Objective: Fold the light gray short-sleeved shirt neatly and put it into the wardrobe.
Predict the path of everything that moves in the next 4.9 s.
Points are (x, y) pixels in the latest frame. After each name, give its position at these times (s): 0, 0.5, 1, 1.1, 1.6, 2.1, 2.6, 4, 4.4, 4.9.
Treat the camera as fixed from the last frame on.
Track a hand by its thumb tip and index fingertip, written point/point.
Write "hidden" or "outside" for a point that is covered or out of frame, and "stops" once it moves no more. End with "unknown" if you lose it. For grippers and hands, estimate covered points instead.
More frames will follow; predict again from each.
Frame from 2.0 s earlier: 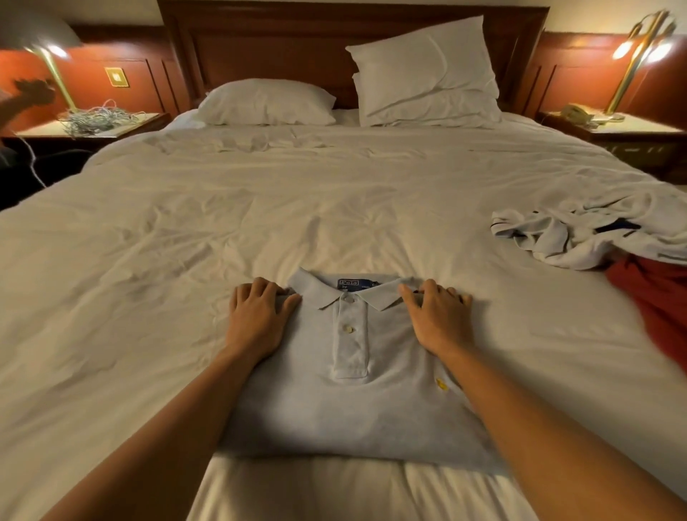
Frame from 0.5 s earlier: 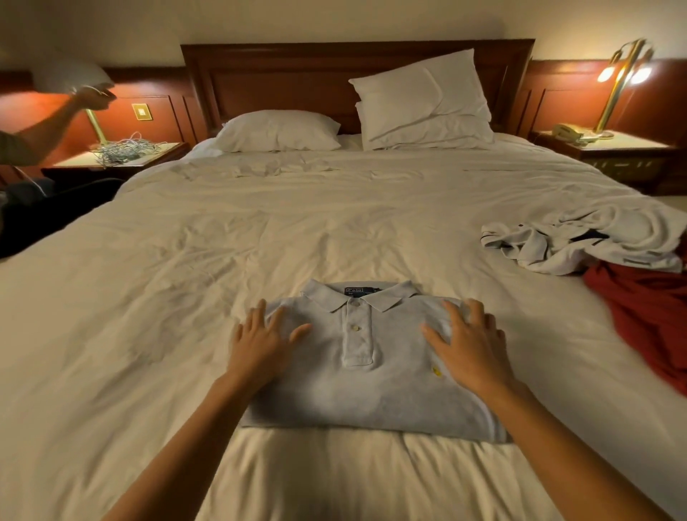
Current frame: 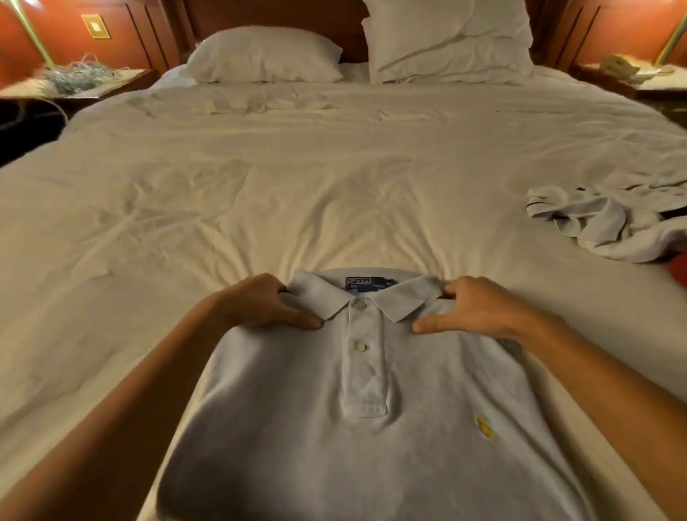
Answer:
light gray polo shirt: (365, 408) (348, 274) outside outside hidden hidden hidden hidden hidden hidden
left hand: (319, 325)/(291, 313) (243, 195)/(220, 192) unknown
right hand: (413, 329)/(434, 306) (434, 200)/(466, 180) unknown

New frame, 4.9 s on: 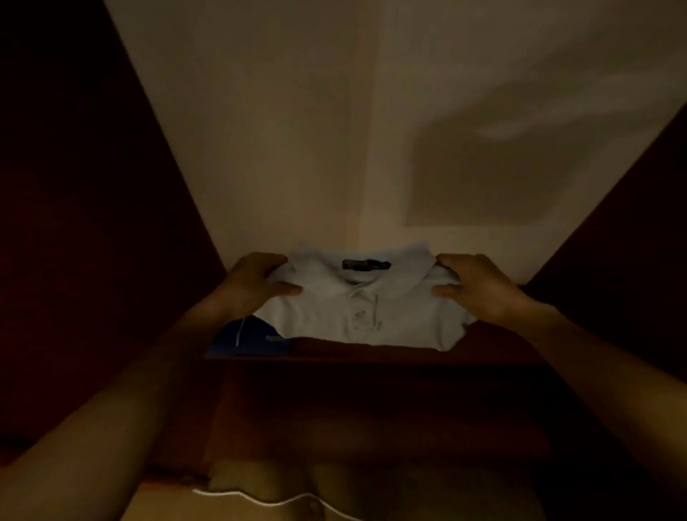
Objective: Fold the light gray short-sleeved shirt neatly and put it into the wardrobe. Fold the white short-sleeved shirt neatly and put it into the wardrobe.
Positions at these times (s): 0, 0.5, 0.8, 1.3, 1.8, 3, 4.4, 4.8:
light gray polo shirt: (365, 306) (348, 331) (350, 330) (350, 342) (350, 342) (350, 342) hidden hidden
left hand: (303, 290)/(295, 278) (312, 287)/(310, 274) (331, 314)/(318, 298) (329, 320)/(319, 303) (325, 305)/(319, 298) (53, 507)/outside unknown
right hand: (429, 290)/(430, 281) (384, 295)/(385, 285) (360, 317)/(367, 302) (360, 324)/(366, 305) (368, 304)/(375, 304) (127, 401)/(160, 382) unknown

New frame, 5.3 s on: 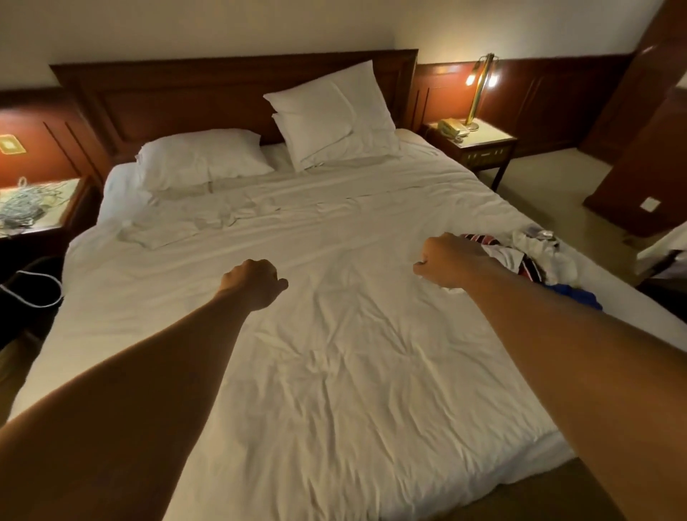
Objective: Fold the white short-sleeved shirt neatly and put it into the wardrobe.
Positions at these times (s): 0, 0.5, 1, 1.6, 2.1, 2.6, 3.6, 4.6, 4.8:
white shirt with navy stripes: (502, 258) (502, 258) (476, 272) (451, 253) (435, 209) (383, 210) (444, 376) (394, 412) (400, 411)
left hand: (285, 282)/(273, 291) (413, 227)/(411, 237) (450, 263)/(434, 262) (426, 224)/(420, 224) (401, 148)/(402, 145) (326, 138)/(299, 142) (376, 331)/(365, 326) (393, 395)/(384, 401) (391, 377)/(385, 382)
right hand: (416, 262)/(433, 265) (507, 225)/(515, 229) (478, 257)/(476, 250) (477, 236)/(473, 230) (415, 160)/(412, 184) (403, 106)/(411, 130) (451, 329)/(470, 315) (415, 354)/(421, 360) (422, 342)/(439, 349)

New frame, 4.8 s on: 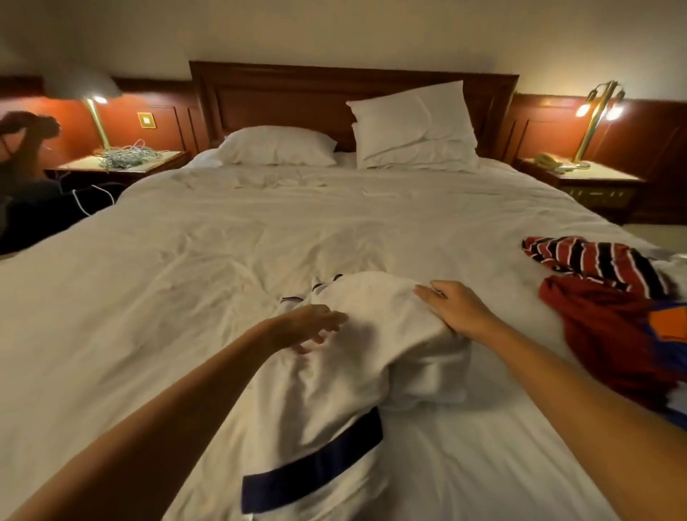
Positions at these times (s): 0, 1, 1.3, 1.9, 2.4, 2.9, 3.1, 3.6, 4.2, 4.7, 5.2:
white shirt with navy stripes: (343, 376) (369, 139) (347, 315) (323, 348) (347, 343) (358, 329) (341, 293) (315, 256) (376, 217) (378, 124) (374, 253)
left hand: (347, 323)/(341, 334) outside (351, 158)/(336, 195) (282, 256)/(281, 267) (383, 299)/(358, 311) (354, 232)/(355, 244) (345, 160)/(352, 177) (293, 70)/(293, 83) outside/(260, 8) outside outside
right hand: (414, 288)/(439, 307) outside (390, 182)/(386, 186) (393, 307)/(413, 320) (438, 289)/(446, 300) (427, 262)/(433, 272) (368, 240)/(375, 230) (418, 168)/(413, 175) (526, 48)/(586, 75) outside (468, 80)/(492, 139)

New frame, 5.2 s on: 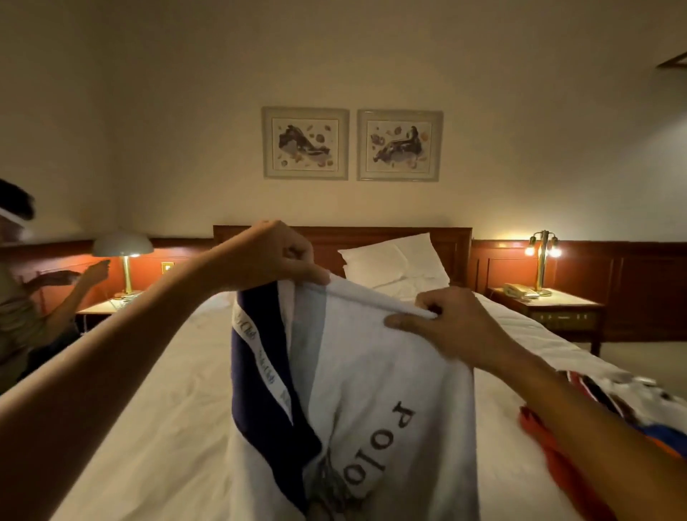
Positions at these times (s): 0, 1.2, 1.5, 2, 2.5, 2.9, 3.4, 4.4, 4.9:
white shirt with navy stripes: (354, 403) (354, 207) (356, 280) (363, 452) (358, 450) (350, 463) (357, 469) (375, 477) (363, 471)
left hand: (334, 275)/(306, 278) (295, 120)/(280, 135) (293, 251)/(282, 262) (243, 480)/(228, 483) (261, 492)/(242, 479) (195, 497)/(166, 483) (323, 498)/(309, 472) (325, 499)/(312, 473) (343, 466)/(328, 444)
right hand: (391, 316)/(417, 329) (418, 151)/(437, 141) (427, 282)/(438, 266) (441, 466)/(452, 463) (448, 511)/(457, 486) (457, 504)/(463, 483) (502, 512)/(508, 497) outside (450, 450)/(452, 453)

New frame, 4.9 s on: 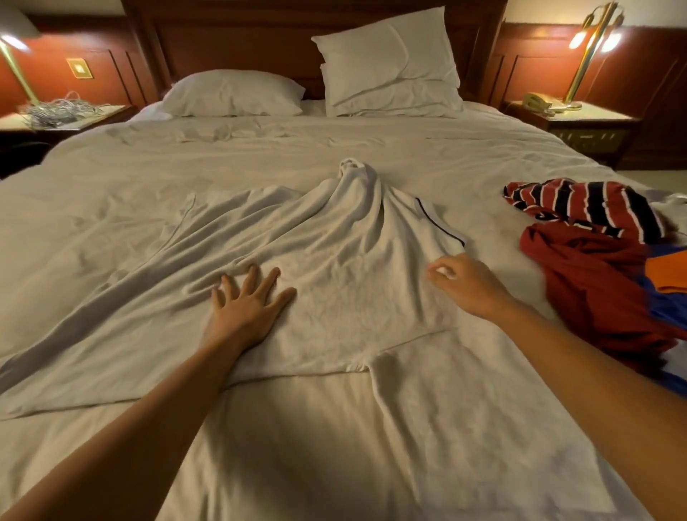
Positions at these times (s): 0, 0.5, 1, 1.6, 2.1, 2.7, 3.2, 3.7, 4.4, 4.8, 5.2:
white shirt with navy stripes: (317, 295) (335, 295) (341, 291) (326, 287) (325, 284) (313, 291) (306, 288) (288, 287) (293, 269) (289, 264) (275, 268)
left hand: (290, 291)/(275, 267) (298, 236)/(289, 219) (296, 234)/(287, 219) (279, 275)/(266, 249) (263, 315)/(254, 290) (219, 345)/(226, 320) (120, 341)/(120, 326) (184, 297)/(173, 277) (227, 202)/(220, 195) (193, 191)/(174, 184) (171, 245)/(159, 231)
right hand: (428, 273)/(429, 275) (421, 203)/(427, 217) (475, 213)/(484, 225) (471, 293)/(500, 277) (490, 352)/(526, 317) (399, 477)/(390, 433) (346, 338)/(347, 330) (298, 293)/(319, 263) (298, 214)/(312, 196) (302, 221)/(313, 211) (302, 228)/(312, 212)

